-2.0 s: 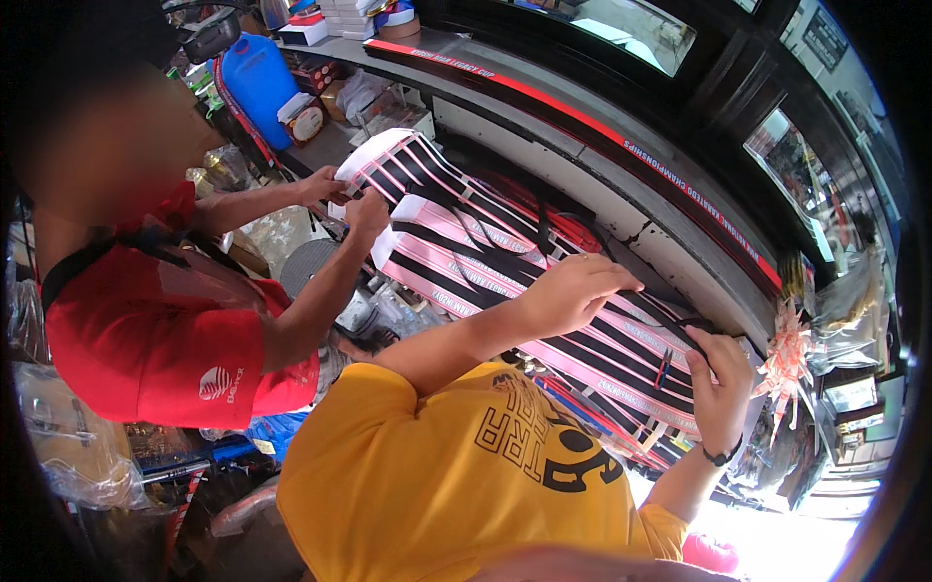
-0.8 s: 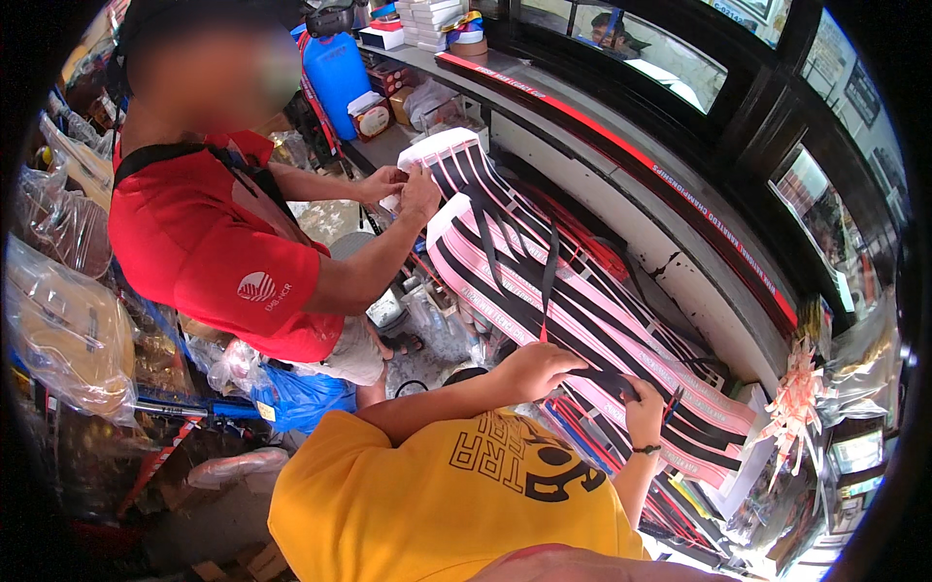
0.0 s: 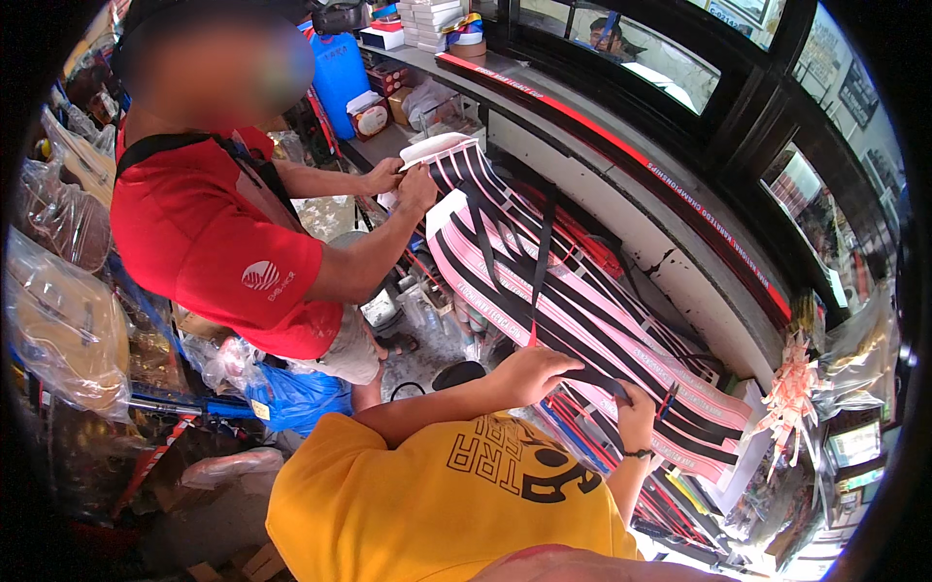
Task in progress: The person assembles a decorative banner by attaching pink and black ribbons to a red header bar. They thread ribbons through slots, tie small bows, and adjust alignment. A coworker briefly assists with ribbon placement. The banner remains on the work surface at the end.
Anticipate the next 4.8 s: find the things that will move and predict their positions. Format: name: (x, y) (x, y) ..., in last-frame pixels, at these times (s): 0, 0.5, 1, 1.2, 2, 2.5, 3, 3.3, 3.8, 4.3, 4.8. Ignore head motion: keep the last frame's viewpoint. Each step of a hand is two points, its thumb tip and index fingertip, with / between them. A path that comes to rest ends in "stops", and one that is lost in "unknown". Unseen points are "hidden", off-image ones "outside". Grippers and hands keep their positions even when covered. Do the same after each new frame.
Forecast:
red and black printed ribbon: (580, 374) (584, 368) (586, 369) (588, 371) (590, 378) (589, 380) (591, 383) (592, 383) (594, 383) (599, 351) (579, 449)
left hand: (560, 380)/(581, 365) (558, 366)/(582, 353) (558, 369)/(584, 354) (561, 370)/(584, 357) (565, 379)/(589, 362) (564, 382)/(588, 364) (567, 384)/(591, 367) (569, 385)/(595, 369) (569, 379)/(594, 364) (526, 309)/(557, 296) (454, 373)/(460, 373)
right hand: (620, 399)/(618, 383) (642, 405)/(636, 384) (639, 409)/(636, 386) (639, 409)/(638, 387) (644, 417)/(640, 395) (644, 416)/(639, 395) (644, 416)/(640, 398) (644, 417)/(641, 400) (649, 426)/(646, 407) (728, 496)/(745, 475) (753, 535)/(775, 519)

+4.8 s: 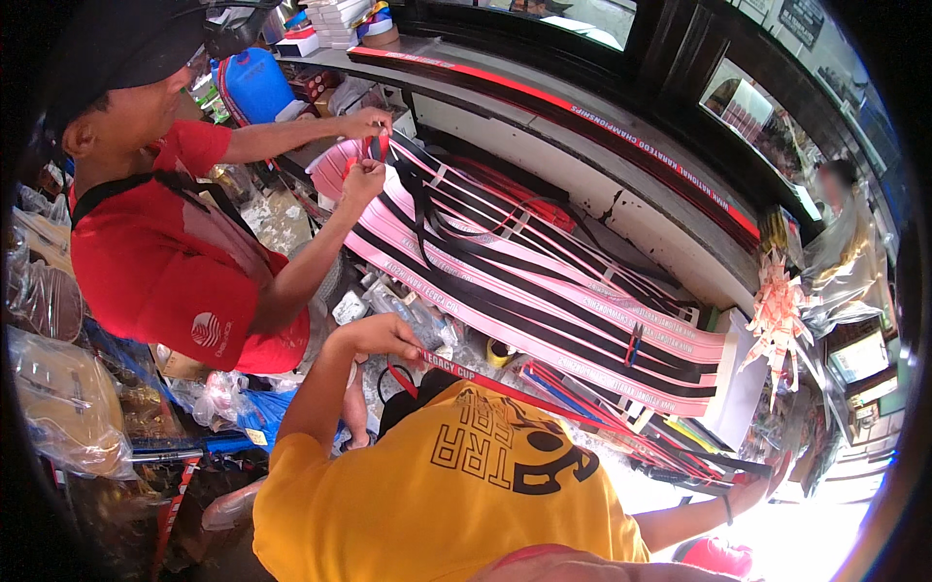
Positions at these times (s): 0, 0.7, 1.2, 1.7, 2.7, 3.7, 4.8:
red and black printed ribbon: (561, 412) (553, 404) (550, 401) (547, 393) (565, 356) (566, 351) (547, 364)
left hand: (417, 358)/(424, 357) (383, 327)/(385, 331) (384, 322)/(386, 325) (378, 305)/(380, 305) (364, 213)/(376, 207) (332, 193)/(340, 184) (324, 215)/(330, 200)
right hand: (769, 468)/(790, 448) (775, 474)/(793, 459) (766, 474)/(784, 459) (751, 472)/(762, 462) (755, 485)/(753, 491) (773, 484)/(770, 481) (779, 492)/(783, 494)

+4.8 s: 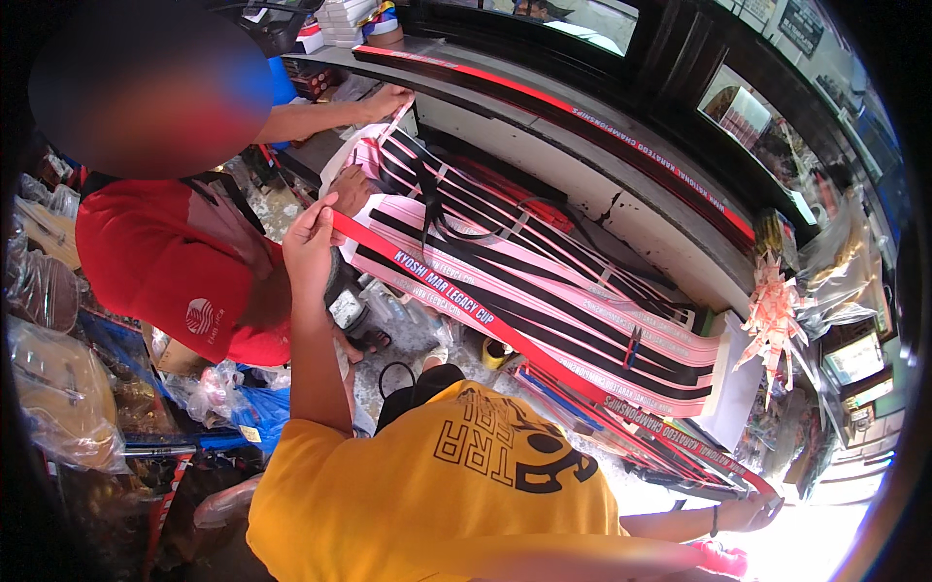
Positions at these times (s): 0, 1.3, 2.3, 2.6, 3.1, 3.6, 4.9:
red and black printed ribbon: (546, 359) (542, 373) (525, 382) (537, 359) (534, 353) (552, 357) (518, 128)
left hand: (327, 209)/(333, 195) (318, 223)/(324, 211) (329, 221)/(337, 209) (336, 221)/(344, 209) (339, 218)/(348, 207) (329, 180)/(336, 171) (342, 49)/(349, 50)
right hand: (775, 491)/(779, 494) (771, 505)/(774, 507) (768, 493)/(773, 491) (765, 477)/(770, 473) (763, 473)/(768, 467) (779, 485)/(782, 489) (800, 351)/(803, 359)

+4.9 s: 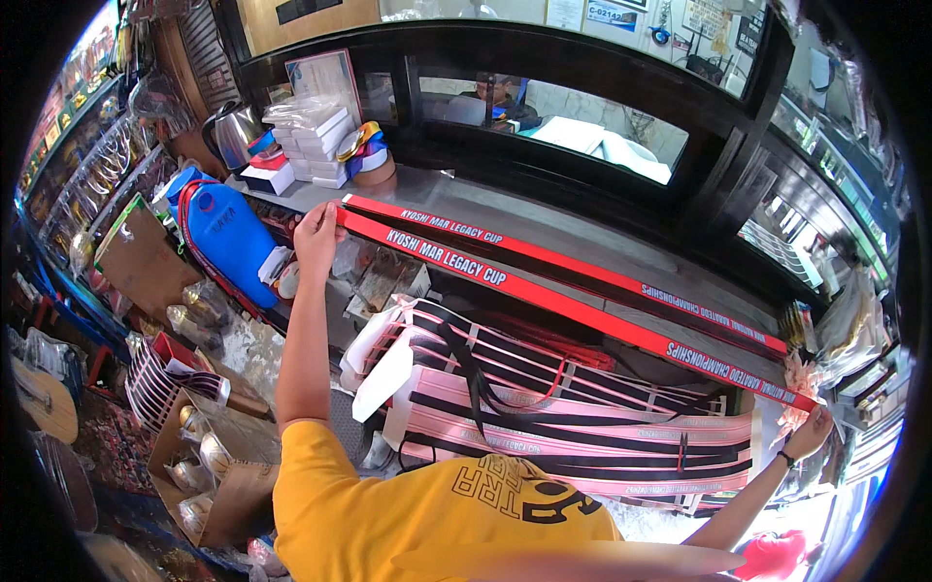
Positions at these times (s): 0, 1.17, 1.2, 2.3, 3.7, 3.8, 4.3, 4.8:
red and black printed ribbon: (582, 313) (559, 266) (560, 266) (562, 263) (566, 257) (567, 259) (567, 245) (567, 245)
red and black printed ribbon: hidden hidden hidden hidden hidden hidden (586, 443) (535, 427)
left hand: (331, 205)/(338, 202) (346, 193)/(337, 182) (347, 193)/(337, 183) (334, 187)/(326, 179) (334, 190)/(331, 181) (331, 187)/(328, 179) (372, 267)/(365, 255) (480, 428)/(491, 417)
right hand: (819, 406)/(822, 408) (802, 343)/(804, 347) (802, 343)/(804, 347) (781, 337)/(789, 336) (787, 338)/(786, 338) (789, 340)/(790, 337) (685, 446)/(688, 444) (558, 455)/(552, 443)

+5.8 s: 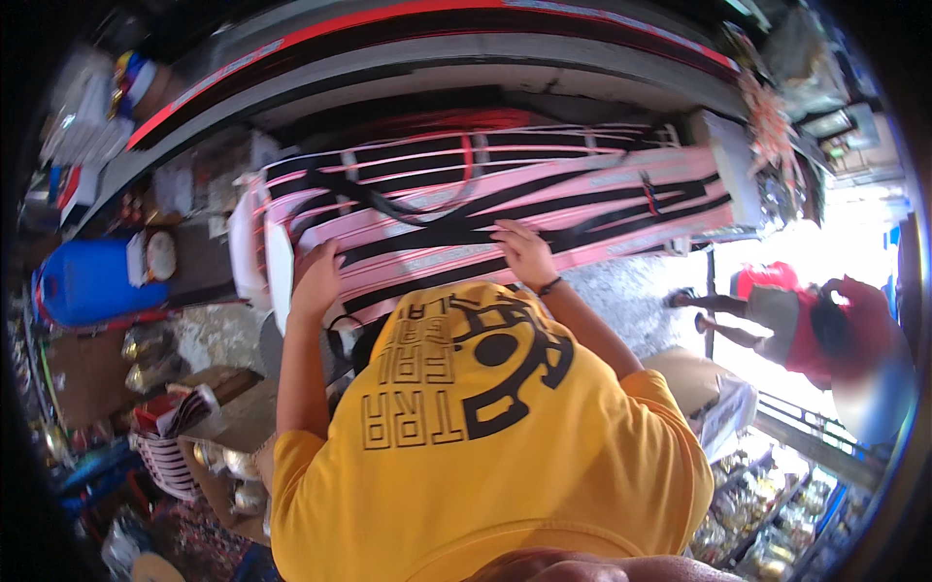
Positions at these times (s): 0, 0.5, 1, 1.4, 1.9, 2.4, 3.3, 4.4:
red and black printed ribbon: (466, 233) (521, 238) (520, 245) (515, 243) (503, 250) (499, 246) (390, 186) (395, 4)
left hand: (341, 256)/(336, 246) (362, 269)/(353, 256) (427, 270)/(433, 226) (376, 234)/(381, 217) (277, 200)/(336, 182) (291, 199)/(337, 177) (92, 281)/(76, 269) (125, 131)/(113, 117)
right hand: (502, 246)/(496, 237) (553, 245)/(548, 232) (456, 275)/(444, 229) (445, 232)/(450, 243) (433, 196)/(451, 235) (425, 211)/(435, 237) (643, 187)/(638, 180) (729, 45)/(732, 47)

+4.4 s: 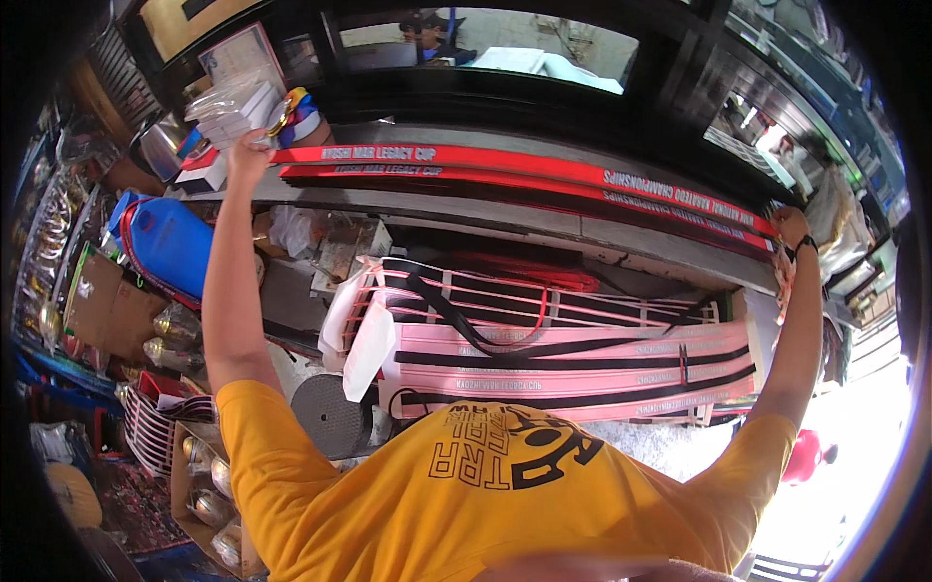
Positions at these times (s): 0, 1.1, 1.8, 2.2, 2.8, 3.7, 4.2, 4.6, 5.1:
red and black printed ribbon: (521, 163) (536, 184) (529, 184) (530, 183) stops
red and black printed ribbon: (575, 345) (575, 345) (575, 345) (575, 345) (575, 345) (557, 353) (583, 376) (590, 367) (554, 412)
left hand: (271, 152)/(265, 132) (276, 167)/(275, 147) (272, 167)/(271, 149) (271, 165)/(271, 147) (352, 179)/(362, 143) (498, 358)/(505, 342) (491, 337)/(504, 342) (422, 296)/(437, 290) (501, 319)/(513, 320)
right hand: (771, 222)/(774, 222) (761, 234)/(765, 230) (760, 237)/(765, 232) (764, 238)/(773, 235) (696, 222)/(694, 190) (547, 349)/(548, 340) (521, 369)/(520, 361) (565, 358)/(566, 352) (506, 337)/(504, 310)

